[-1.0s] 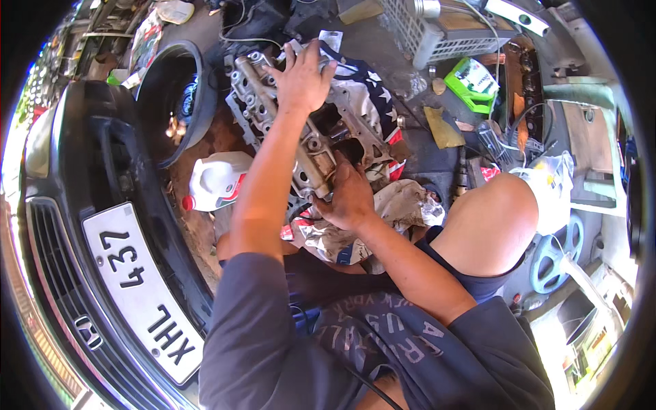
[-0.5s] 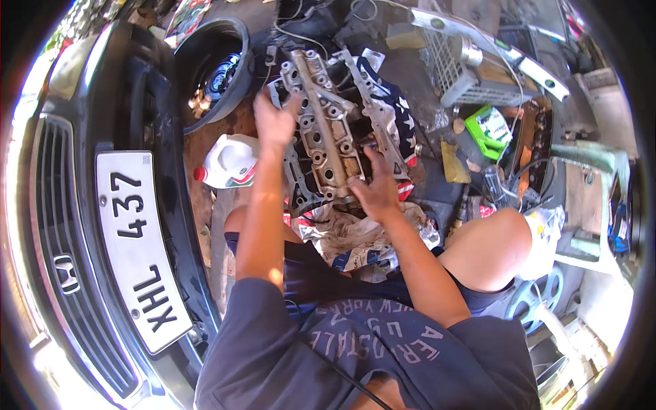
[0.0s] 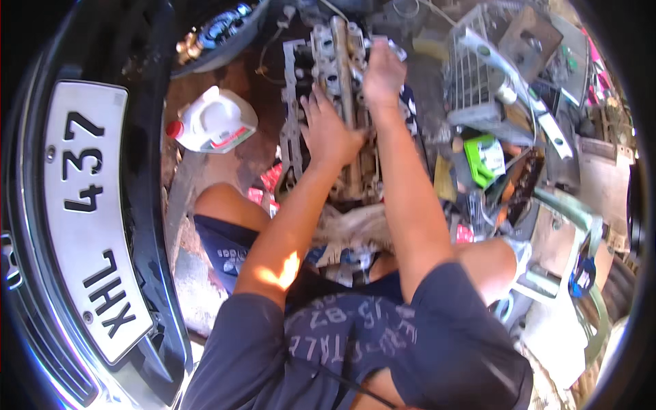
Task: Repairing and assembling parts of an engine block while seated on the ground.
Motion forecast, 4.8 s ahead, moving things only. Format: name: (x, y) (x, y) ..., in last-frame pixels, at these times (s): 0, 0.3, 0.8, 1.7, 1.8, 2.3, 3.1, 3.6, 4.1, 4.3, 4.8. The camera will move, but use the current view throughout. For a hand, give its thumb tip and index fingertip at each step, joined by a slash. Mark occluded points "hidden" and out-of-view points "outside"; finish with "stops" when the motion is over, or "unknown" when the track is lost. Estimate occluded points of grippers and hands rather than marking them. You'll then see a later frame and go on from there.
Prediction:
aluminium main bearing cap bridge: (346, 105) (319, 113) (328, 104) (332, 117) (332, 117) (336, 137) (344, 120) (325, 107) (327, 112) (324, 115) (331, 108)
left hand: (369, 130)/(311, 90) (347, 136)/(289, 99) (362, 135)/(304, 95) (352, 131)/(303, 89) (348, 129)/(301, 88) (395, 29)/outside (334, 92)/(309, 61) (335, 142)/(293, 107) (338, 135)/(298, 107) (335, 134)/(295, 107) (339, 121)/(302, 99)
right hand: (376, 41)/(376, 55) (404, 11)/(383, 37) outside/(315, 18) (426, 6)/(430, 31) (461, 43)/(453, 61) (381, 120)/(380, 125) (381, 112)/(382, 118) (362, 113)/(369, 112) (342, 117)/(354, 111) (338, 119)/(351, 112) (347, 123)/(357, 110)

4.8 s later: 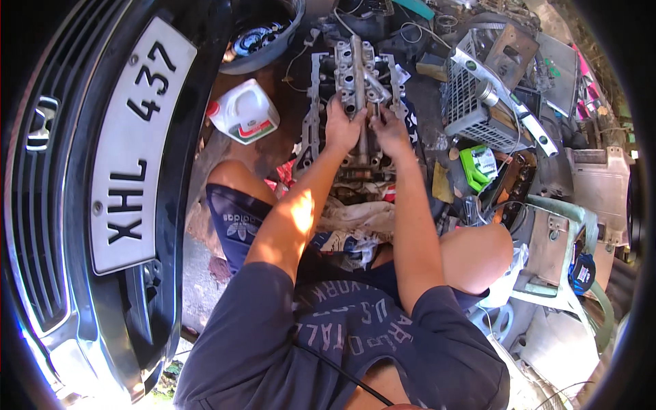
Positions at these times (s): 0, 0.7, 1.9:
left hand: (365, 113)/(336, 93) (365, 114)/(328, 96) (346, 122)/(314, 100)
right hand: (371, 117)/(380, 109) (447, 163)/(450, 143) (421, 252)/(425, 246)

